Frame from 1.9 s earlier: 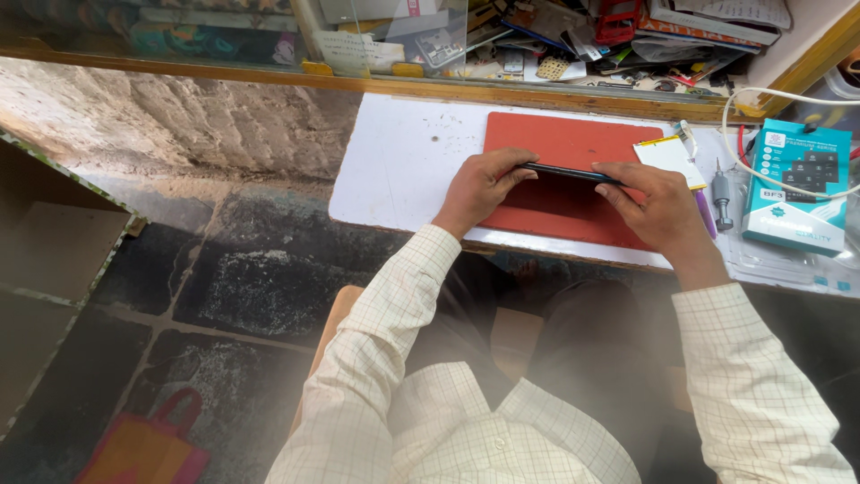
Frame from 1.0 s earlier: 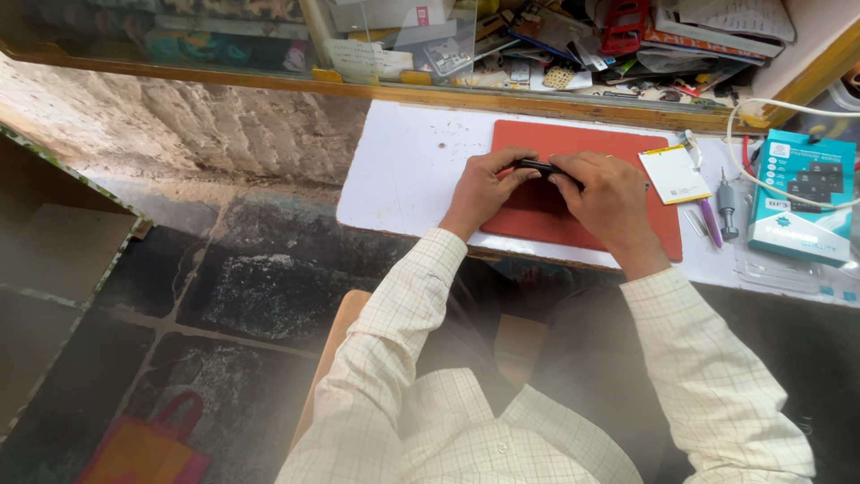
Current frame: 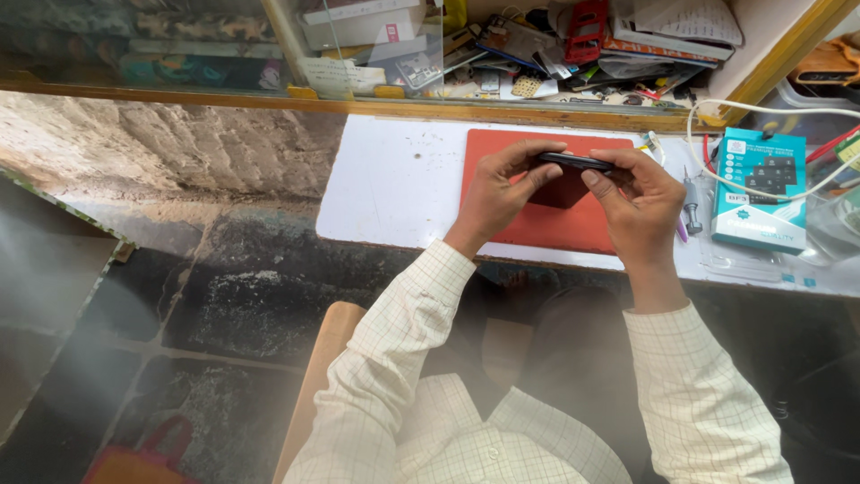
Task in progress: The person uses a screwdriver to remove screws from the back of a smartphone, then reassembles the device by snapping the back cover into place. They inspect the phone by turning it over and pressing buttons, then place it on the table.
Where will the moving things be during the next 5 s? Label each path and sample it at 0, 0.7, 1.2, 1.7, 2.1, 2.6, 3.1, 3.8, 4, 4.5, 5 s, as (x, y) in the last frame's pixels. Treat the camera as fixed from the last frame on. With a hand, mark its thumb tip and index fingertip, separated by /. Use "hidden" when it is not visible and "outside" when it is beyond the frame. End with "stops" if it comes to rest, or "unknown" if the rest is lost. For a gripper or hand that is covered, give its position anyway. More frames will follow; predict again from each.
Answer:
black and blue Vivo smartphone: (570, 173) (552, 166) (535, 191) (535, 189) (532, 189) (549, 195) (555, 193) (548, 177) (547, 175) (540, 182) (537, 195)
left hand: (554, 172)/(558, 146) (528, 153)/(528, 138) (527, 189)/(526, 176) (522, 187)/(520, 177) (523, 187)/(520, 178) (524, 188)/(520, 179) (519, 185)/(513, 176) (543, 194)/(546, 174) (536, 190)/(540, 166) (524, 184)/(528, 168) (527, 201)/(526, 179)
right hand: (586, 173)/(595, 154) (566, 176)/(581, 150) (544, 198)/(546, 180) (540, 195)/(546, 177) (537, 191)/(544, 177) (580, 200)/(581, 183) (588, 199)/(594, 182) (578, 192)/(584, 164) (572, 190)/(580, 164) (562, 193)/(570, 173) (562, 208)/(560, 191)

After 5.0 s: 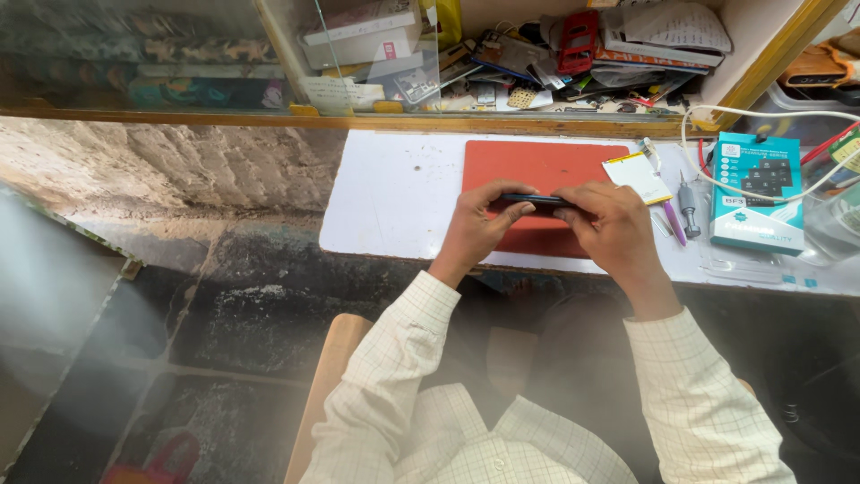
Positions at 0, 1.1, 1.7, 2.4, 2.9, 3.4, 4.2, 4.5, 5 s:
black and blue Vivo smartphone: (537, 203) (541, 206) (549, 213) (570, 209) (573, 211) (581, 210) (561, 210) (557, 205) (557, 203)
left hand: (527, 209)/(526, 188) (525, 208)/(525, 197) (546, 203)/(548, 192) (554, 205)/(552, 197) (567, 202)/(560, 199) (568, 204)/(560, 200) (549, 210)/(543, 196) stops
right hand: (562, 215)/(560, 198) (558, 209)/(563, 198) (556, 205)/(559, 195) (586, 213)/(590, 195) (582, 212)/(586, 197) (611, 220)/(615, 202) (575, 219)/(580, 200) (567, 210)/(579, 198) (567, 211)/(572, 191)

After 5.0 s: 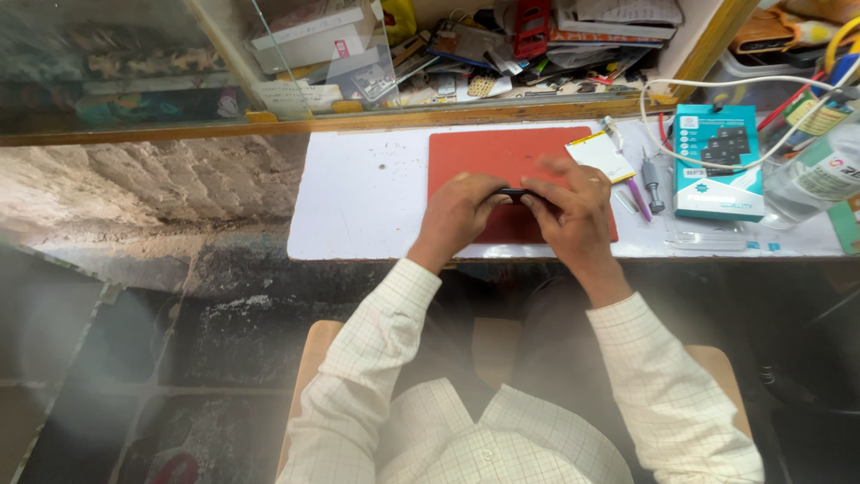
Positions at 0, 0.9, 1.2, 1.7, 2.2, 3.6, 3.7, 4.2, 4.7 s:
black and blue Vivo smartphone: (516, 195) (493, 173) (491, 183) (488, 184) (489, 173) (513, 168) (502, 168) (508, 174) (508, 174)
left hand: (504, 200)/(500, 188) (473, 174)/(463, 147) (436, 168)/(445, 153) (447, 173)/(447, 157) (438, 166)/(451, 150) (494, 196)/(485, 164) (490, 195)/(486, 165) (493, 200)/(486, 161) (492, 197)/(476, 147)
right hand: (526, 202)/(528, 182) (534, 190)/(527, 171) (503, 209)/(498, 190) (497, 216)/(520, 158) (505, 194)/(508, 166) (521, 188)/(533, 147) (520, 183)/(520, 152) (541, 157)/(502, 160) (541, 158)/(502, 158)

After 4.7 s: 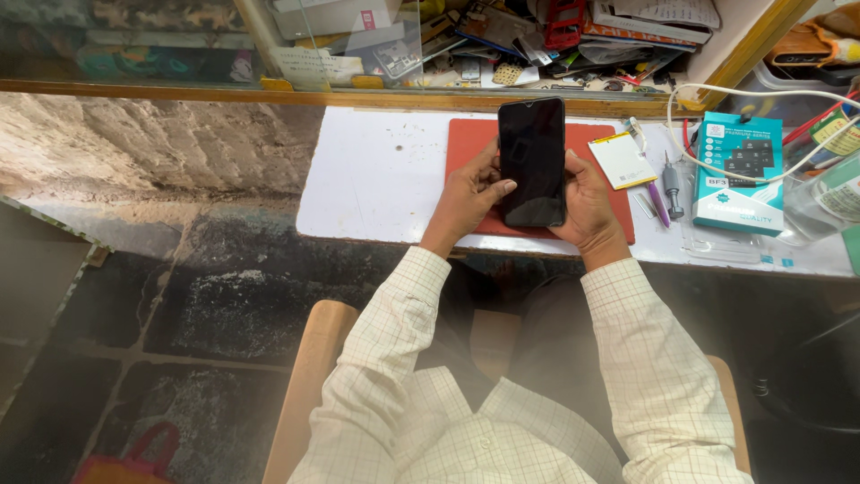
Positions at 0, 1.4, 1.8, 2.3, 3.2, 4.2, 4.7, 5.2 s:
black and blue Vivo smartphone: (532, 163) (534, 163) (534, 163) (535, 164) (536, 165) (536, 164) (532, 163) (537, 142)
left hand: (513, 185)/(501, 132) (516, 188)/(500, 133) (516, 188)/(501, 134) (517, 187)/(501, 134) (516, 188)/(501, 135) (517, 188)/(502, 133) (514, 186)/(503, 130) (501, 159)/(498, 129)
right hand: (568, 149)/(527, 146) (569, 148)/(526, 145) (569, 148)/(527, 145) (569, 149)/(528, 144) (569, 149)/(529, 145) (569, 149)/(529, 145) (565, 145)/(523, 144) (569, 127)/(535, 116)

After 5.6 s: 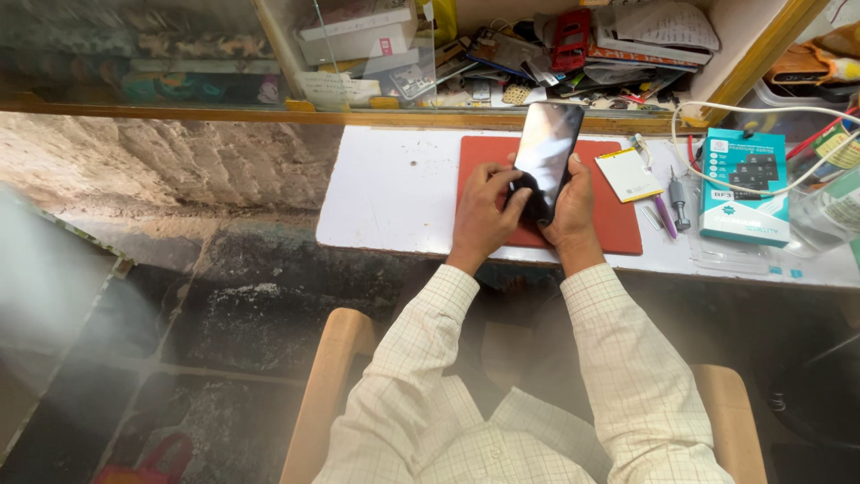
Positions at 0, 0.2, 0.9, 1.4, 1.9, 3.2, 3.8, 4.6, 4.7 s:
black and blue Vivo smartphone: (544, 161) (546, 160) (513, 153) (544, 143) (544, 141) (557, 153) (551, 149) (549, 149) (544, 151)
left hand: (526, 194)/(517, 173) (540, 204)/(523, 172) (509, 180)/(500, 169) (500, 181)/(504, 166) (504, 188)/(506, 170) (533, 209)/(528, 190) (526, 204)/(525, 186) (487, 177)/(472, 142) (496, 184)/(488, 144)
right hand: (574, 154)/(533, 143) (578, 156)/(535, 147) (517, 185)/(532, 139) (542, 168)/(565, 131) (546, 167)/(567, 131) (553, 175)/(529, 160) (537, 181)/(536, 156) (527, 175)/(557, 132) (523, 176)/(545, 135)

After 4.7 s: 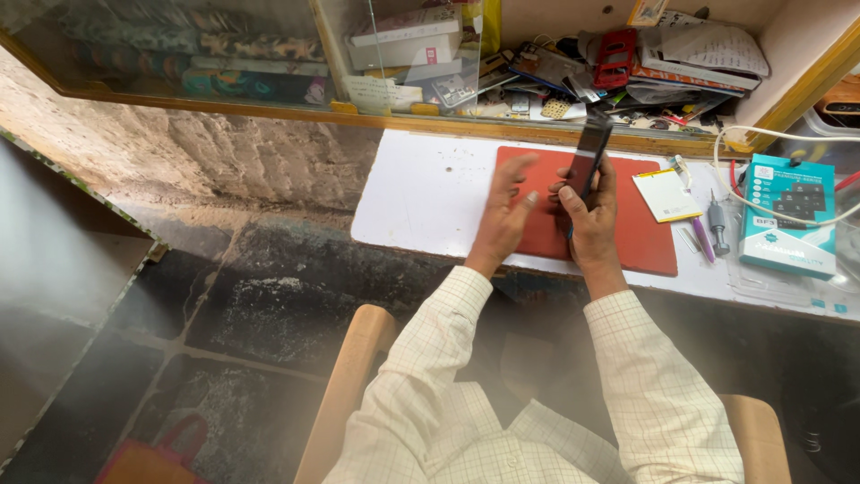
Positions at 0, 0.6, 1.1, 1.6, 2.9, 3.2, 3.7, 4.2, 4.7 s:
black and blue Vivo smartphone: (587, 167) (580, 168) (576, 162) (548, 160) (559, 162) (555, 159) (565, 183) (550, 178) (557, 187)
left hand: (536, 196)/(531, 156) (545, 208)/(568, 176) (568, 219)/(563, 175) (528, 191)/(534, 176) (534, 195)/(541, 177) (530, 193)/(534, 177) (546, 197)/(547, 178) (536, 187)/(537, 169) (545, 195)/(543, 175)
right hand: (565, 190)/(589, 151) (566, 191)/(580, 155) (568, 185)/(587, 147) (569, 184)/(591, 170) (524, 201)/(548, 154) (559, 175)/(611, 142) (561, 193)/(567, 188) (558, 187)/(556, 187) (559, 184)/(556, 193)

